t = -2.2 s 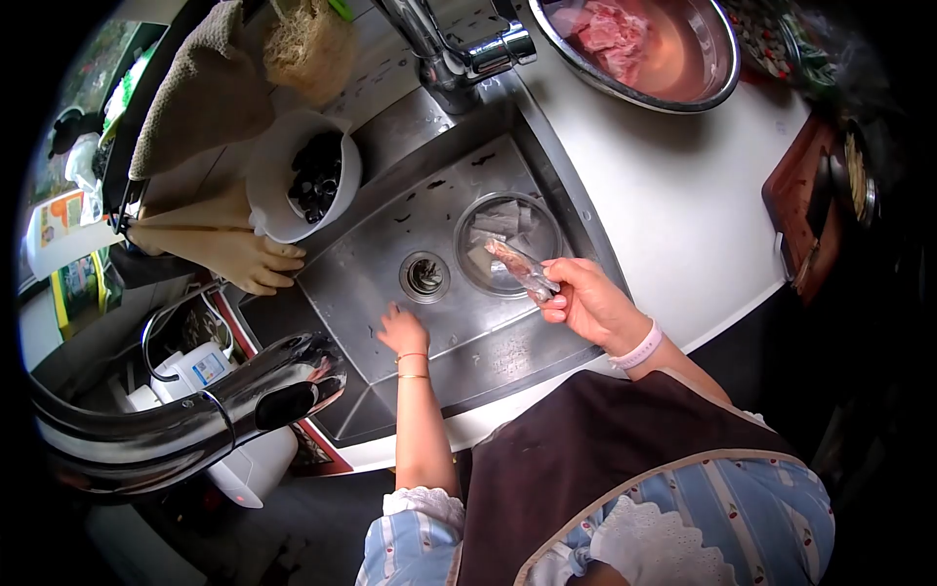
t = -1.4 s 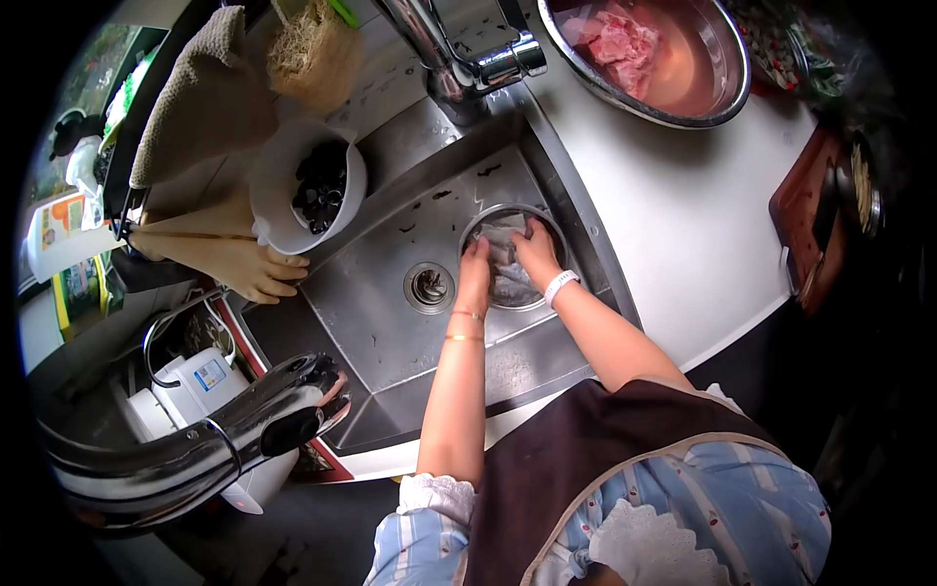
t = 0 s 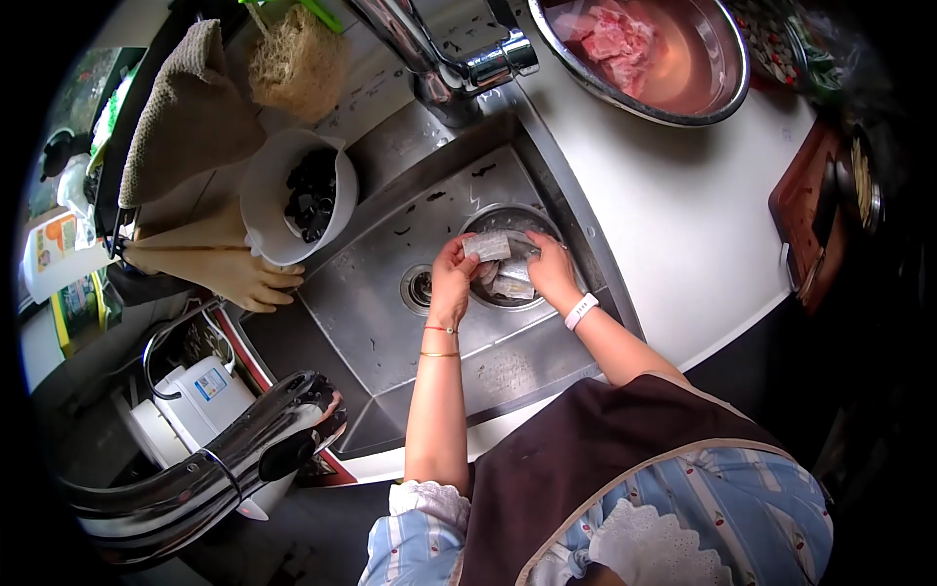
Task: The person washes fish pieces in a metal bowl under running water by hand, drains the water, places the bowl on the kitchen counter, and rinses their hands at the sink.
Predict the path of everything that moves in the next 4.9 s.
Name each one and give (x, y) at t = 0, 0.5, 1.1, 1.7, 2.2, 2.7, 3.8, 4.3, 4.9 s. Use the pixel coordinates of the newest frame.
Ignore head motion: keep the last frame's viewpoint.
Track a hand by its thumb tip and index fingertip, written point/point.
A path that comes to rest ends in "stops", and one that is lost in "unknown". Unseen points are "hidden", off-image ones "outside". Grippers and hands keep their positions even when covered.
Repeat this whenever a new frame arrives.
silvery fish piece: (488, 248) (488, 281) (511, 363) (498, 460) (479, 469) (502, 487) (491, 482) (484, 471) (492, 482)
left hand: (477, 251)/(476, 235) (465, 274)/(471, 267) (499, 377)/(500, 350) (471, 474)/(485, 456) (465, 495)/(469, 463) (489, 497)/(483, 481) (487, 499)/(479, 469) (498, 485)/(477, 451) (460, 496)/(470, 474)
right hand: (527, 253)/(528, 236) (512, 281)/(499, 275) (541, 373)/(522, 358) (536, 459)/(518, 436) (519, 470)/(505, 456) (530, 492)/(513, 474) (524, 489)/(504, 479) (519, 483)/(503, 474) (534, 485)/(512, 468)

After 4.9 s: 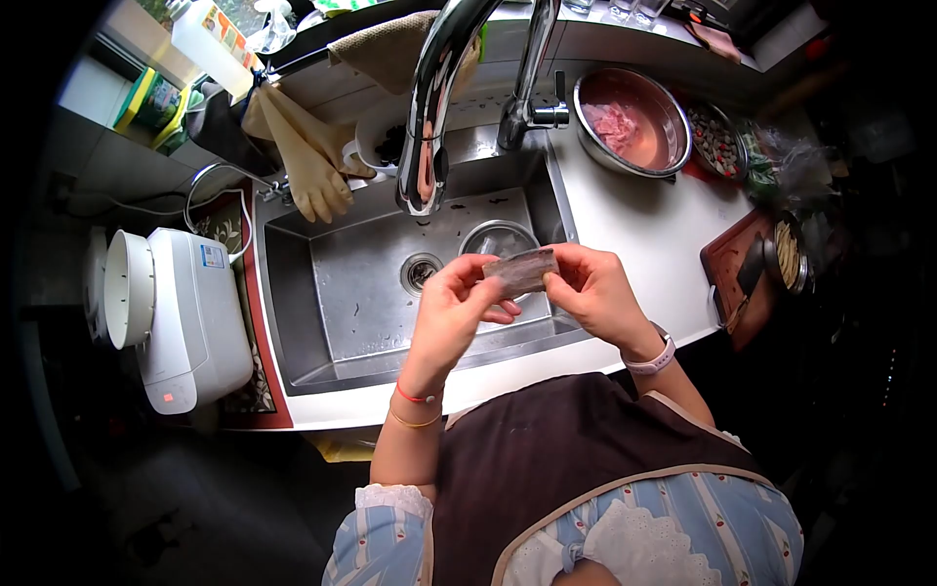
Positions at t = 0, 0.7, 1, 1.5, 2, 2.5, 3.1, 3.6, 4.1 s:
small steel bowl: (501, 249) (501, 249) (501, 249) (501, 249) (501, 249) (501, 249) (496, 263) (466, 273) (456, 270)
pile of silvery fish pieces: (499, 243) (499, 243) (499, 243) (499, 243) (502, 260) (506, 254) (507, 257) (473, 266) (464, 265)
silvery fish piece: (520, 272) (513, 264) (517, 268) (501, 269) hidden hidden hidden hidden hidden
left hand: (496, 278)/(504, 268) (498, 282)/(497, 244) (497, 280)/(500, 250) (491, 282)/(494, 258) (487, 247)/(484, 240) (491, 246)/(500, 242) (504, 260)/(485, 242) (480, 277)/(459, 253) (479, 268)/(453, 246)
right hand: (547, 279)/(534, 267) (530, 279)/(525, 240) (539, 282)/(536, 230) (540, 267)/(532, 252) (513, 251)/(524, 249) (517, 249)/(515, 241) (528, 263)/(538, 260) (500, 279)/(499, 278) (488, 269)/(490, 274)

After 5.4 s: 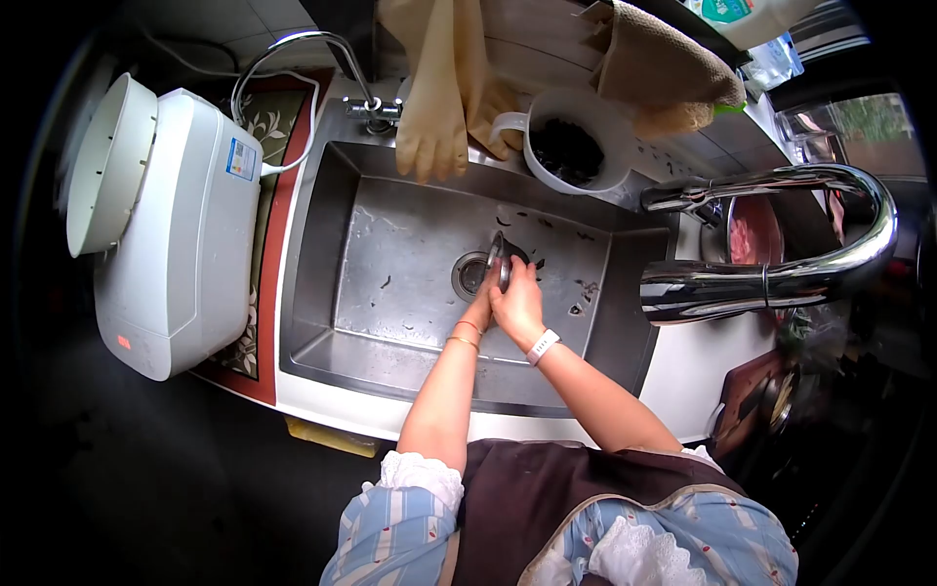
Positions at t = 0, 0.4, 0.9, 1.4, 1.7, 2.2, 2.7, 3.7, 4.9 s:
small steel bowl: (507, 271) (508, 297) (503, 298) (543, 305) (549, 308) (544, 327) (562, 343) (576, 354) (558, 343)
pile of silvery fish pieces: hidden (516, 296) (505, 300) (548, 315) (556, 317) (548, 348) (564, 361) (577, 377) (564, 358)
left hand: (499, 261)/(518, 267) (519, 291)/(511, 276) (467, 307)/(460, 300) (496, 328)/(495, 334) (493, 345)/(492, 354) (487, 365)/(485, 375) (501, 373)/(503, 383) (517, 382)/(521, 389) (494, 374)/(498, 382)
right hand: (499, 284)/(519, 257) (557, 312)/(559, 307) (739, 158)/(721, 152) (752, 187)/(746, 177) (669, 277)/(654, 278) (583, 319)/(580, 294) (609, 376)/(615, 363) (609, 333)/(603, 308) (658, 285)/(658, 289)

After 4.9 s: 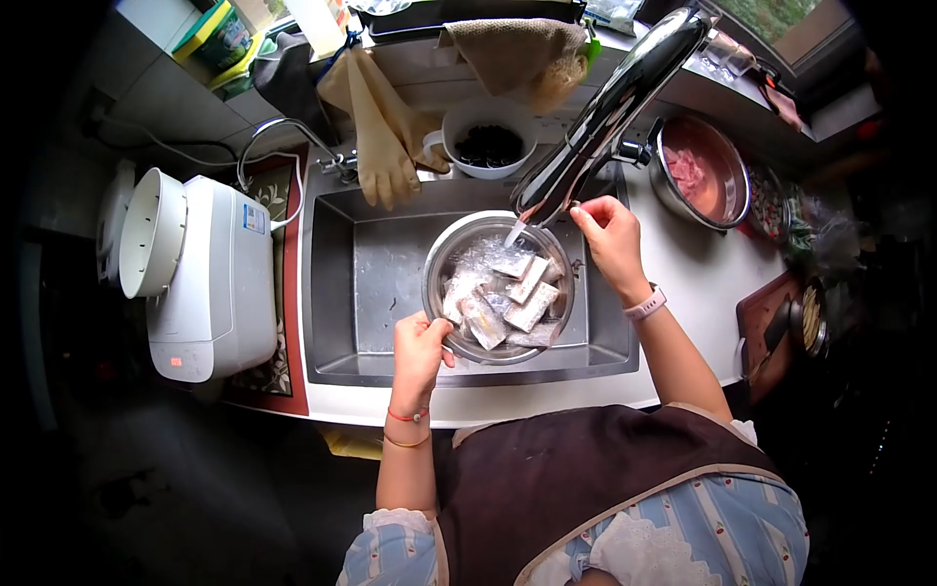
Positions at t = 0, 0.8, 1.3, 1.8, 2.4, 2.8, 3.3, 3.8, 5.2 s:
small steel bowl: (499, 287) (489, 247) (482, 252) (495, 250) (495, 248) (510, 256) (551, 281) stops
pile of silvery fish pieces: (504, 296) (492, 256) (483, 258) (494, 257) (496, 251) (515, 259) (545, 278) (549, 283) (555, 276)
left hand: (449, 322)/(454, 328) (455, 290)/(460, 294) (450, 293)/(454, 297) (466, 283)/(468, 287) (468, 276)/(469, 279) (482, 284)/(480, 287) (526, 305)/(523, 306) (546, 267)/(544, 263) (537, 271)/(539, 261)
right hand: (573, 215)/(579, 221) (591, 264)/(589, 256) (580, 290)/(581, 289) (610, 255)/(607, 246) (666, 134)/(656, 126) (613, 191)/(611, 182) (557, 281)/(571, 261) (560, 279)/(562, 272) (576, 274)/(578, 267)

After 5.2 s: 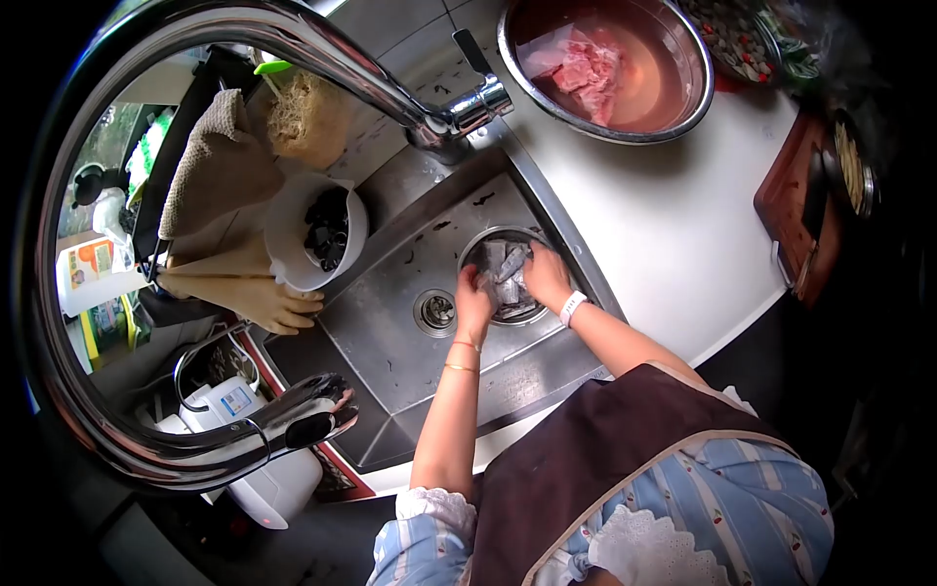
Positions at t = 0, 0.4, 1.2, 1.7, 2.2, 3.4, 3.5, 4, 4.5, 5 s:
left hand: (484, 281)/(482, 265) (492, 261)/(495, 257) (498, 286)/(483, 280) (488, 269)/(486, 266) (492, 296)/(492, 286) (498, 284)/(502, 287) (495, 281)/(499, 284) (497, 284)/(500, 287) (495, 289)/(498, 288) (483, 267)/(482, 260)
right hand: (526, 264)/(528, 249) (503, 267)/(509, 255) (512, 278)/(513, 265) (498, 267)/(519, 243) (529, 261)/(532, 253) (510, 265)/(510, 263) (505, 270)/(507, 264) (506, 273)/(506, 264) (507, 272)/(501, 269) (501, 266)/(517, 238)

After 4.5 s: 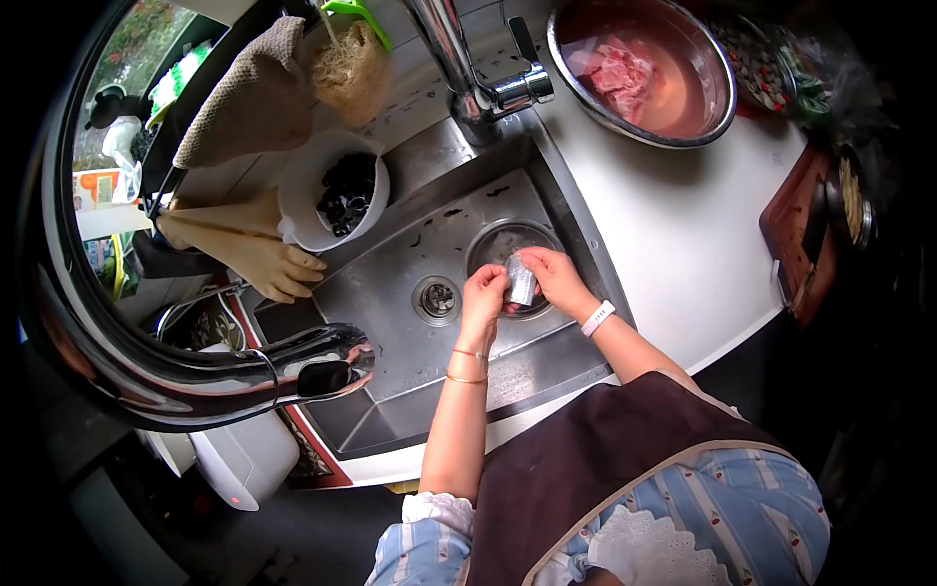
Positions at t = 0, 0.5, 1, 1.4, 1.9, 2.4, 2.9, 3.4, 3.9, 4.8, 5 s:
small steel bowl: (515, 270) (515, 270) (515, 270) (515, 270) (515, 270) (515, 270) (515, 270) (515, 270) (515, 270) (473, 293) (436, 316)
pile of silvery fish pieces: (508, 251) (511, 261) (510, 274) (511, 272) (510, 270) (507, 271) (508, 266) (512, 267) (515, 264) (463, 296) (426, 325)
left hand: (507, 276)/(510, 276) (491, 258)/(489, 252) (487, 273)/(486, 259) (500, 263)/(502, 255) (497, 260)/(499, 262) (493, 289)/(485, 271) (506, 276)/(489, 261) (500, 283)/(487, 263) (489, 255)/(502, 245) (450, 330)/(454, 327) (412, 354)/(417, 352)
right hand: (521, 260)/(513, 258) (509, 258)/(528, 233) (533, 266)/(532, 254) (512, 259)/(519, 251) (509, 258)/(530, 237) (531, 269)/(536, 242) (517, 254)/(525, 252) (540, 261)/(541, 246) (507, 261)/(517, 242) (448, 313)/(455, 272) (410, 335)/(412, 297)

